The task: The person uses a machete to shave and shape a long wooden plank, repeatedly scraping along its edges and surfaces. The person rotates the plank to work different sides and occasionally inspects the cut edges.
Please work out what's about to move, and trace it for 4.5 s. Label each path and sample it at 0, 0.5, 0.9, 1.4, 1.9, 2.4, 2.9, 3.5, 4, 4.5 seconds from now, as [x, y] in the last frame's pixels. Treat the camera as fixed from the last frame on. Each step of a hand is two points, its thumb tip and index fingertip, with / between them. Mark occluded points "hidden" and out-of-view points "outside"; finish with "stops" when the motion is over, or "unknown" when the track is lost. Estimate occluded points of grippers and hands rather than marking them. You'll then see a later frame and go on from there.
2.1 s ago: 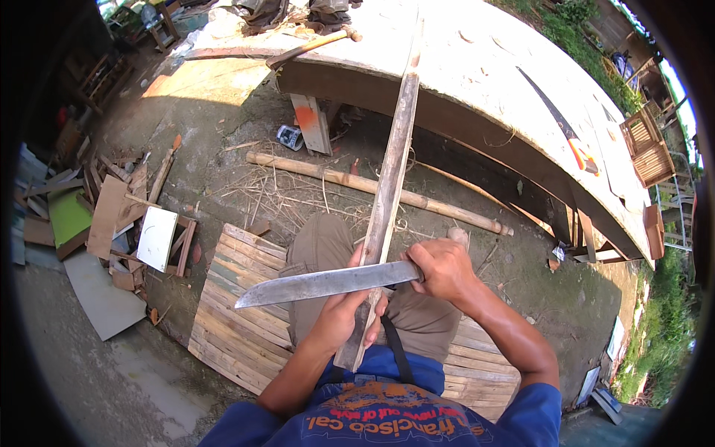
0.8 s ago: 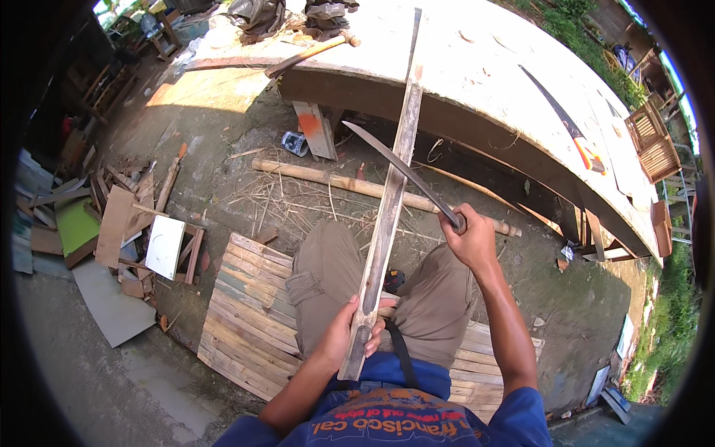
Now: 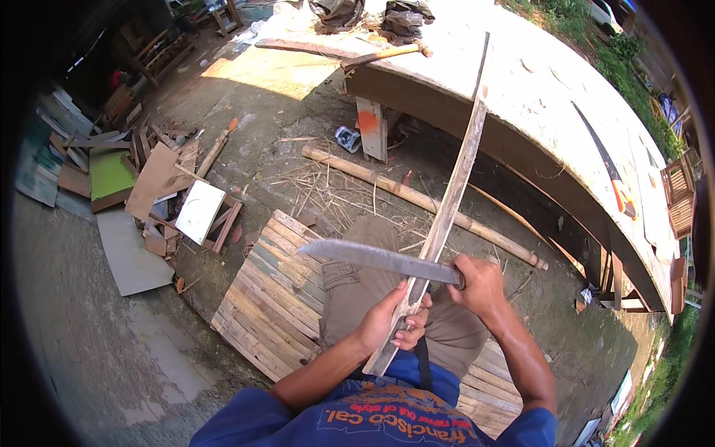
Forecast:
steel machete: [393, 261] [457, 175] [456, 186] [471, 172] [439, 210] [457, 217] [458, 209] [452, 201] [415, 246] [463, 173]
long split bamboo plank: [446, 216] [436, 216] [435, 214] [434, 203] [433, 205] [449, 224] [452, 225] [441, 222] [440, 220] [435, 218]
left hand: [402, 282]/[427, 305] [389, 277]/[412, 302] [386, 277]/[406, 302] [378, 277]/[397, 299] [377, 279]/[395, 301] [415, 298]/[416, 299] [414, 299]/[424, 298] [396, 283]/[411, 297] [392, 282]/[404, 298] [389, 281]/[400, 296]
right hand: [453, 270]/[463, 257] [472, 236]/[481, 232] [484, 225]/[492, 223] [488, 220]/[495, 215] [484, 218]/[495, 214] [482, 254]/[490, 248] [476, 262]/[485, 257] [468, 257]/[480, 251] [467, 259]/[476, 252] [488, 219]/[496, 216]

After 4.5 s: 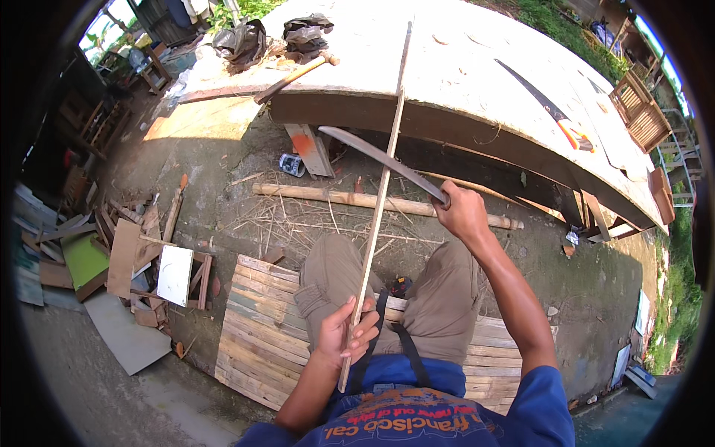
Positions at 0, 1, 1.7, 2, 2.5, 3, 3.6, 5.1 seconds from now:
steel machete: [397, 167] [389, 186] [375, 244] [373, 256] [368, 242] [409, 167] [428, 253] [428, 196]
long split bamboo plank: [375, 221] [373, 211] [382, 209] [381, 216] [376, 217] [377, 216] [379, 196] [216, 117]
left hand: [349, 294]/[363, 306] [342, 291]/[375, 283] [378, 314]/[392, 286] [371, 312]/[393, 289] [361, 316]/[373, 318] [364, 318]/[379, 318] [385, 216]/[387, 227] [264, 65]/[299, 91]
right hand: [435, 202]/[442, 197] [426, 223]/[432, 214] [431, 238]/[433, 228] [430, 241]/[432, 230] [428, 247]/[431, 234] [437, 213]/[448, 211] [399, 304]/[411, 312] [420, 244]/[430, 232]

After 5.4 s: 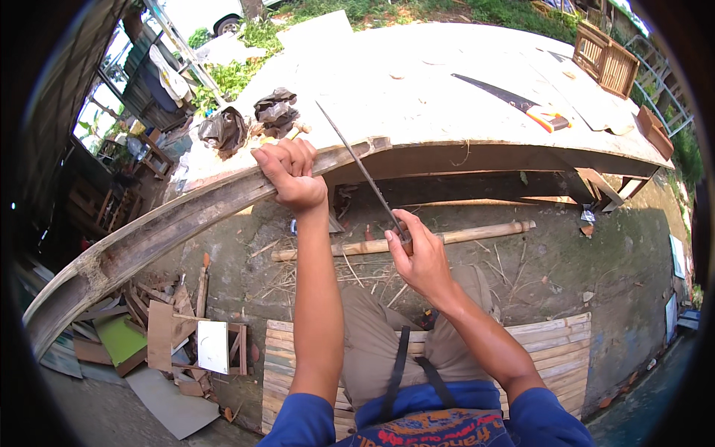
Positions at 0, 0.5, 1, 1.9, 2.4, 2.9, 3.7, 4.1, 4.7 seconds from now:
steel machete: [372, 184] [360, 152] [379, 148] [386, 155] [391, 162] [419, 218] [441, 262] [444, 262] [435, 209]
long split bamboo plank: [218, 201] [228, 211] [231, 211] [226, 205] [222, 201] [245, 155] [393, 244] [401, 246] [404, 246]
left hand: [248, 152]/[283, 174] [252, 156]/[284, 180] [248, 160]/[281, 186] [246, 153]/[279, 181] [247, 150]/[278, 178] [284, 186]/[313, 187] [393, 218]/[389, 224] [401, 239]/[409, 248] [412, 303]/[425, 317]
right hand: [390, 235]/[397, 212] [376, 184]/[378, 172] [385, 176]/[390, 173] [399, 176]/[405, 181] [406, 176]/[413, 183] [427, 249]/[431, 259] [434, 282]/[436, 290] [438, 280]/[435, 284] [440, 238]/[437, 240]

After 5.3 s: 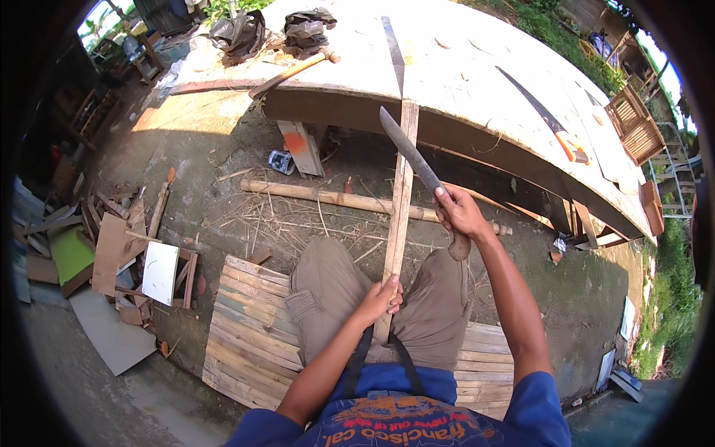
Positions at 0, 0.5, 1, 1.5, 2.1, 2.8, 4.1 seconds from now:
steel machete: [423, 171] [419, 165] [409, 151] [411, 155] [405, 167] [396, 179] [436, 248]
right hand: [436, 191]/[436, 208] [434, 175]/[441, 195] [427, 166]/[443, 185] [429, 169]/[444, 188] [424, 169]/[440, 187] [415, 195]/[433, 213] [438, 276]/[438, 264]

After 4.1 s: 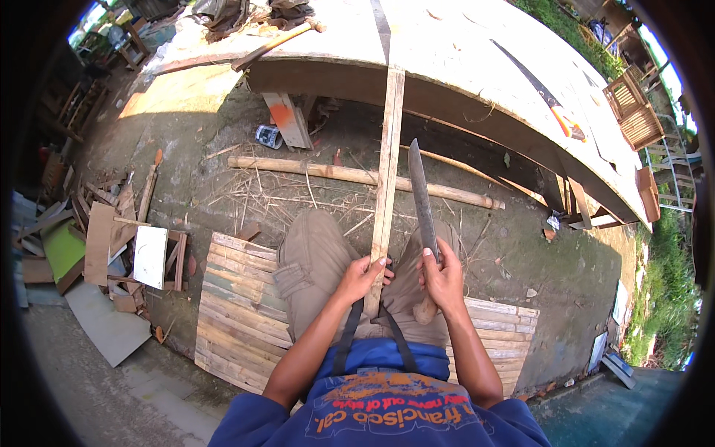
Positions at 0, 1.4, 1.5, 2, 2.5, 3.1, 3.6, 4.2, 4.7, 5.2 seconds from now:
steel machete: [425, 218] [409, 189] [407, 180] [407, 170] [400, 164] [432, 114] [428, 124] [427, 178] [383, 128] [379, 163]
left hand: [383, 259]/[389, 262] [384, 259]/[385, 262] [383, 259]/[385, 261] [381, 255]/[383, 258] [384, 260]/[385, 264] [383, 263]/[385, 270] [381, 263]/[385, 271] [363, 261]/[387, 277] [365, 263]/[384, 284] [364, 262]/[382, 285]
right hand: [428, 247]/[427, 234] [401, 227]/[412, 197] [402, 221]/[412, 192] [407, 212]/[412, 185] [402, 204]/[406, 174] [434, 153]/[431, 127] [436, 159]/[432, 133] [428, 208]/[423, 199] [404, 139]/[412, 150] [396, 176]/[407, 184]

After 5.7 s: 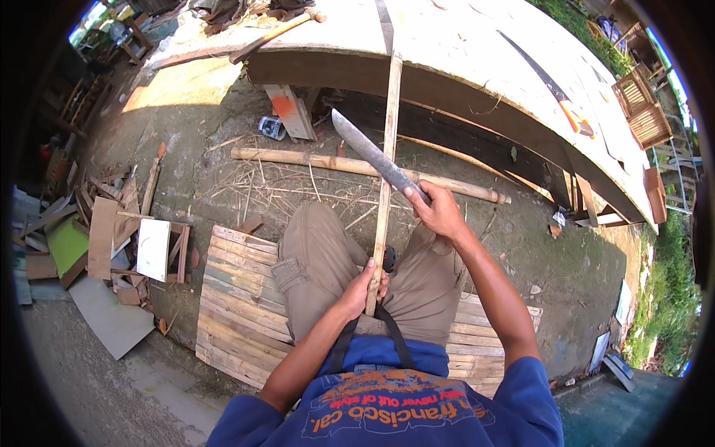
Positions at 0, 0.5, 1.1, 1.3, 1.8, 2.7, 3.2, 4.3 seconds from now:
steel machete: [390, 172] [382, 149] [399, 172] [382, 188] [359, 260] [373, 205] [373, 202] [403, 117]
long split bamboo plank: [387, 179] [391, 177] [392, 177] [391, 178] [388, 192] [384, 190] [381, 195] [374, 190]
left hand: [370, 259]/[385, 278] [374, 260]/[386, 277] [391, 282]/[390, 283] [389, 274]/[388, 271] [395, 279]/[395, 255] [388, 285]/[389, 255] [381, 299]/[379, 257] [364, 321]/[366, 280]
right hand: [405, 191]/[414, 202] [397, 165]/[410, 172] [409, 193]/[421, 203] [406, 213]/[410, 207] [421, 259]/[394, 237] [434, 222]/[414, 201] [434, 196]/[417, 174] [449, 129]/[437, 113]

